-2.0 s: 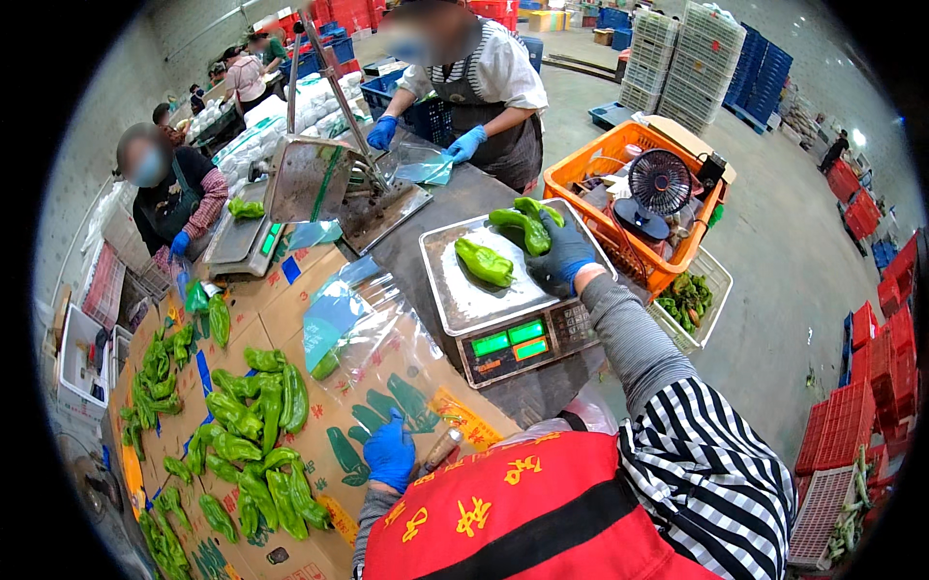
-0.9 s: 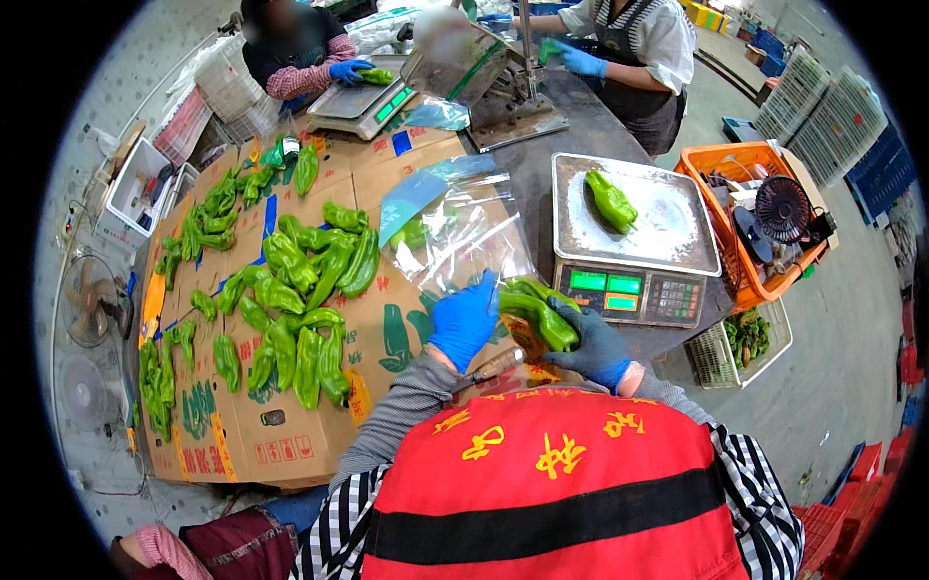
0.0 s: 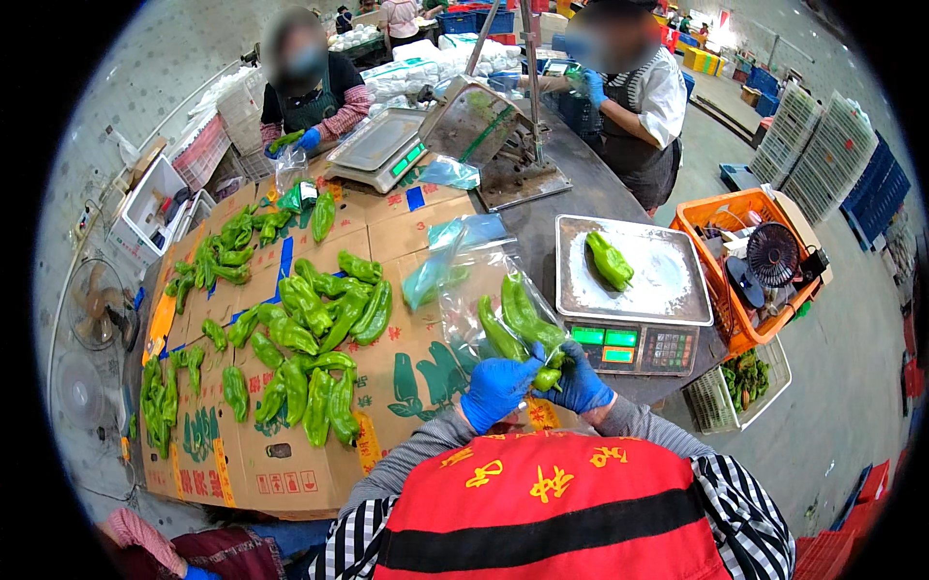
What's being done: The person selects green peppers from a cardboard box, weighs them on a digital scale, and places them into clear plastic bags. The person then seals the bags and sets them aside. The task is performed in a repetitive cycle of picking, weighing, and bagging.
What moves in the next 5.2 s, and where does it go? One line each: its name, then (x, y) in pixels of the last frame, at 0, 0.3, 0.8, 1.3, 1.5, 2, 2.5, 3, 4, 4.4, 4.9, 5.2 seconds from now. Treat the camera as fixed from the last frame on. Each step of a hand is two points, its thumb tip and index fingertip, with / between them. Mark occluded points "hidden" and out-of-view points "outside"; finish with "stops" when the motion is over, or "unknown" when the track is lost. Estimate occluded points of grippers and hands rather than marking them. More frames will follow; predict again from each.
pair of green peppers: (517, 325) (515, 322) (494, 332) (499, 331) (499, 329) (497, 324) (492, 320) (490, 311) (506, 221) (512, 188) (562, 208) (562, 208)
plump green pepper: (610, 261) (610, 261) (610, 261) (610, 261) (606, 254) (588, 379) (511, 332) (506, 318) (523, 215) (528, 184) hidden hidden
clear plastic bag with blue label: (482, 297) (485, 291) (477, 315) (485, 311) (484, 308) (482, 307) (476, 305) (476, 299) (554, 289) (526, 181) (577, 206) (577, 206)
left hand: (530, 382)/(543, 345) (535, 392)/(552, 361) (542, 400)/(560, 385) (537, 397)/(551, 370) (538, 392)/(550, 367) (545, 364)/(549, 356) (551, 370)/(556, 356) (535, 349)/(537, 342) (530, 299)/(534, 269) (489, 380)/(494, 360) (331, 343)/(305, 328) (342, 303)/(310, 276)
right hand: (564, 340)/(532, 342) (545, 346)/(529, 329) (520, 331)/(496, 324) (620, 283)/(626, 255) (607, 273)/(624, 239) (612, 397)/(590, 385) (535, 369)/(539, 328) (523, 338)/(524, 331) (518, 289)/(510, 269) (569, 137)/(560, 135) (662, 186)/(648, 188) (682, 218)/(677, 205)

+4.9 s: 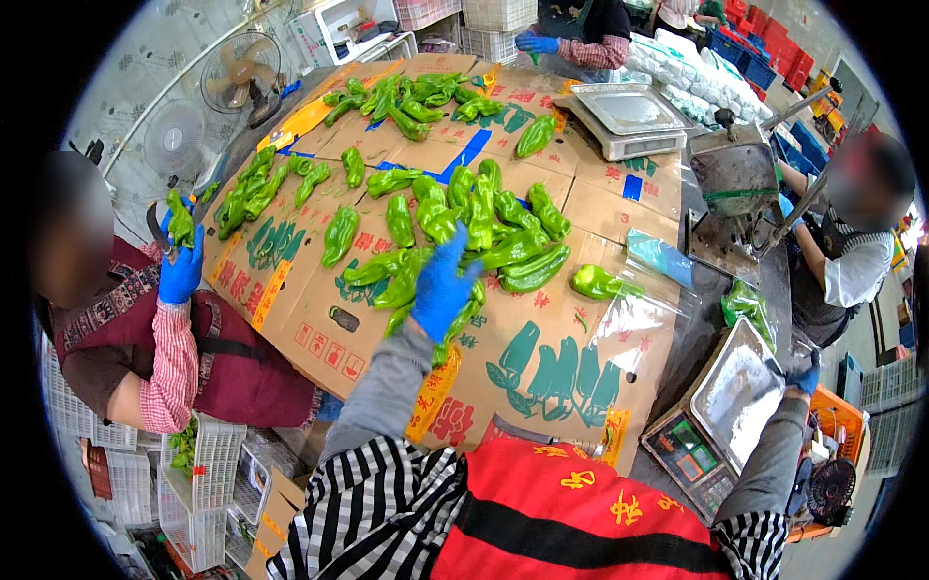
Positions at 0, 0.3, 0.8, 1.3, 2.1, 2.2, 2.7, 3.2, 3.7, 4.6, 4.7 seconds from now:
long smooth green pepper: (509, 251) (509, 251) (528, 269) (594, 360) (623, 429) (624, 432) (707, 392) (758, 405) stops
wrinkled green pepper: hidden hidden hidden hidden hidden hidden hidden (431, 205) (495, 241) (741, 398) (740, 396)
left hand: (480, 265)/(464, 232) (513, 233)/(499, 187) (535, 298)/(530, 232) (602, 393)/(620, 339) (618, 407)/(646, 366) (620, 412)/(650, 366) (595, 361)/(610, 318) (464, 226)/(420, 190) (484, 244)/(493, 224) (592, 386)/(603, 382) (589, 370)/(601, 364)
right hand: (814, 352)/(804, 342) (811, 397)/(815, 382) (698, 430)/(693, 411) (649, 430)/(617, 416) (628, 481)/(616, 426) (622, 482)/(618, 428) (696, 436)/(734, 403) (753, 428)/(779, 413) (740, 438)/(765, 415) (736, 426)/(763, 406) (732, 428)/(761, 406)

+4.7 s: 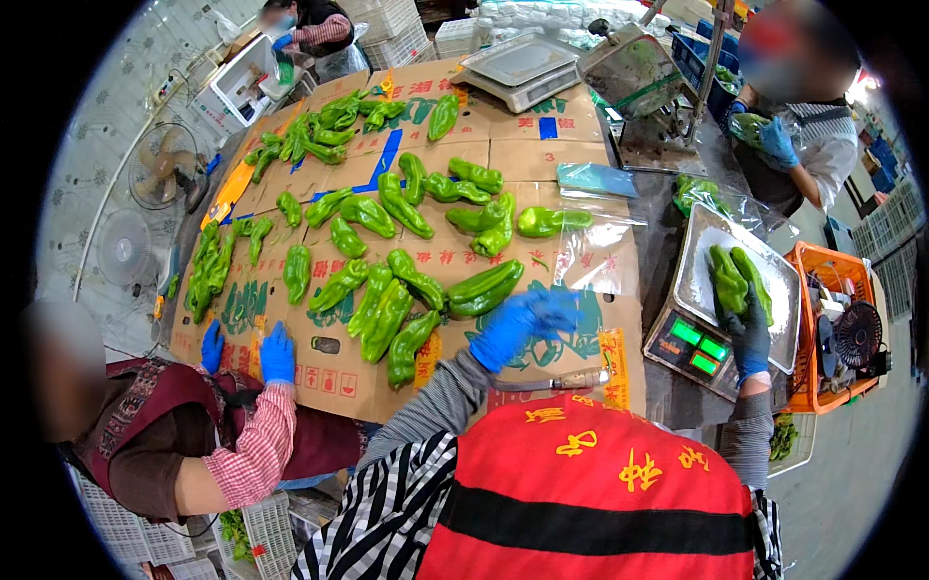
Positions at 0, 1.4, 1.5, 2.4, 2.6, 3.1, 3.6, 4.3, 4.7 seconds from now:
slender green pepper: hidden (667, 322) (697, 303) (755, 282) (755, 282) (742, 267) (728, 249) (540, 329) (523, 317)
thick light green pepper: (496, 228) (496, 228) (496, 228) (496, 228) (496, 228) (496, 228) (496, 228) (496, 228) (513, 246)
left hand: (558, 302)/(571, 295) (652, 376)/(691, 325) (638, 374)/(674, 320) (586, 346)/(606, 322) (583, 334)/(601, 309) (572, 327)/(584, 302) (470, 260)/(470, 239) (358, 253)/(353, 238) (492, 256)/(482, 232)
right hand: (731, 312)/(750, 280) (683, 331)/(658, 313) (704, 324)/(697, 293) (801, 347)/(798, 324) (802, 345)/(800, 322) (739, 305)/(759, 263) (729, 294)/(739, 256) (596, 332)/(579, 296) (575, 366)/(561, 333)

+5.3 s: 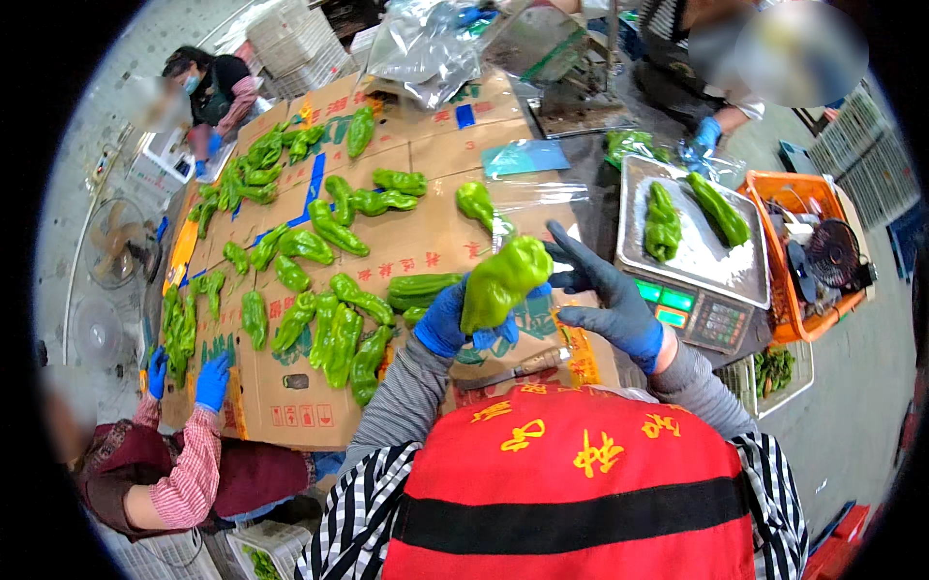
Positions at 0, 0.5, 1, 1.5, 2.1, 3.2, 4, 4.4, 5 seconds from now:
thick light green pepper: (504, 281) (576, 277) (574, 295) (608, 321) (711, 231) stops
clear plastic bag with green label: hidden (490, 228) (490, 228) (490, 228) (465, 251) (475, 218) (517, 203) (522, 198) (526, 193)
left hand: (478, 273)/(509, 273) (538, 311)/(551, 259) (554, 318)/(549, 251) (526, 309)/(528, 252) (461, 311)/(446, 257) (426, 230)/(443, 193) (408, 212)/(412, 174) (515, 281)/(511, 273) (550, 266)/(550, 231)
right hand: (560, 321)/(557, 235) (605, 287)/(600, 239) (615, 289)/(587, 284) (646, 318)/(621, 303) (734, 252)/(728, 237) (661, 301)/(662, 270) (595, 342)/(583, 327) (586, 353)/(574, 341) (572, 323)/(549, 329)

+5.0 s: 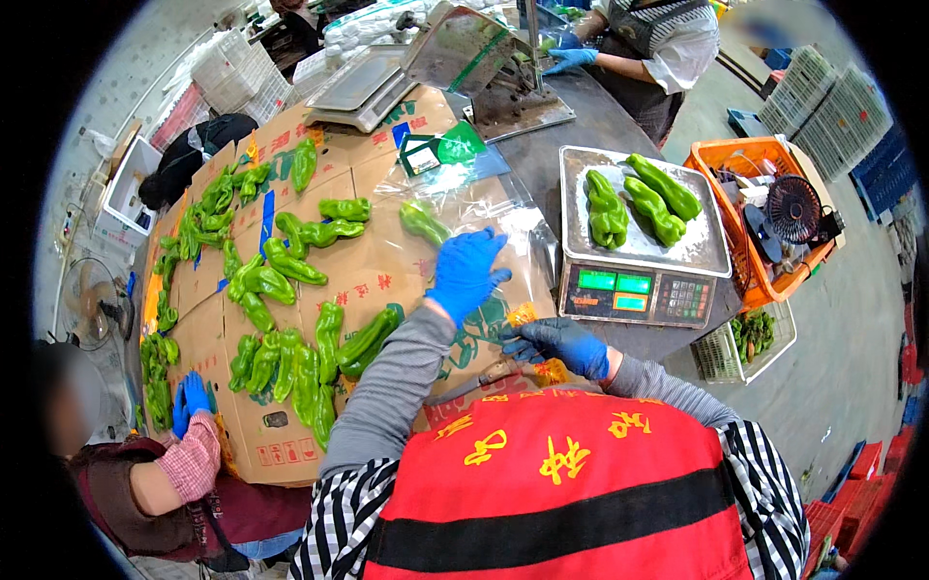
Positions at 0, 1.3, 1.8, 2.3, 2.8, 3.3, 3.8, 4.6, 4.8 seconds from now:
wrinkled green pepper: (607, 210) (607, 210) (607, 210) (607, 210) (607, 210) (607, 210) (589, 228) (541, 283) (537, 295)
clear plastic bag with green label: (467, 203) (460, 250) (462, 249) (468, 251) (470, 239) (466, 241) (466, 236) (462, 231) (456, 248)
left hand: (501, 271)/(496, 236) (533, 349)/(519, 336) (528, 333)/(511, 324) (513, 321)/(515, 316) (477, 287)/(478, 274) (507, 324)/(499, 324) (498, 308)/(495, 304) (529, 302)/(528, 291) (538, 306)/(537, 296)
right hand: (528, 324)/(508, 334) (521, 312)/(519, 330) (517, 304)/(521, 323) (529, 307)/(520, 312) (540, 308)/(529, 289) (644, 223)/(656, 193) (625, 238)/(602, 217) (559, 315)/(555, 280) (565, 308)/(550, 282)

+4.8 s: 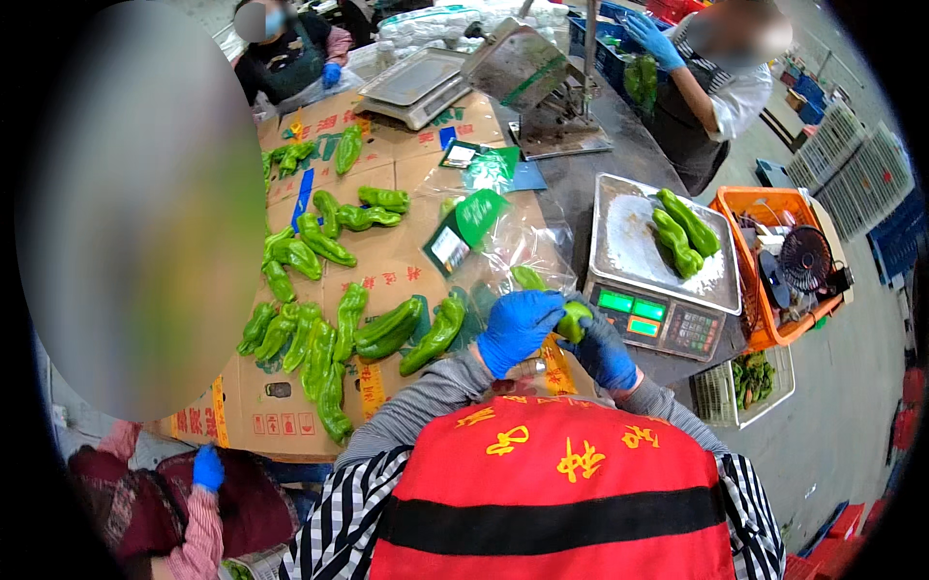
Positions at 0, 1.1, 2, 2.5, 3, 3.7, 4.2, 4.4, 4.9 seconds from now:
long smooth green pepper: (690, 222) (690, 222) (692, 239) (598, 369) (526, 309) (490, 307) (488, 303) (493, 307) (483, 298)
wrinkled green pepper: (557, 306) (520, 285) (529, 286) (526, 286) (527, 282) (521, 289) (520, 287) (521, 289) (515, 284)
thick light green pepper: (676, 244) (676, 244) (676, 244) (676, 244) (676, 244) (669, 235) (615, 351) (596, 372) (558, 342)
clear plastic bag with green label: (491, 249) (508, 256) (517, 257) (513, 259) (512, 260) (501, 266) stops
left hand: (559, 315)/(559, 306) (567, 347)/(570, 337) (564, 348)/(564, 336) (567, 354)/(573, 340) (578, 363)/(584, 351) (561, 367)/(561, 359) (553, 346)/(551, 336) (561, 360)/(563, 348) (547, 343)/(550, 327)
right hand: (584, 321)/(572, 296) (536, 341)/(531, 324) (716, 266)/(698, 262) (638, 367)/(624, 365) (574, 340)/(557, 336) (664, 254)/(677, 221) (644, 356)/(624, 336) (615, 377)/(594, 361) (581, 348)/(551, 327)

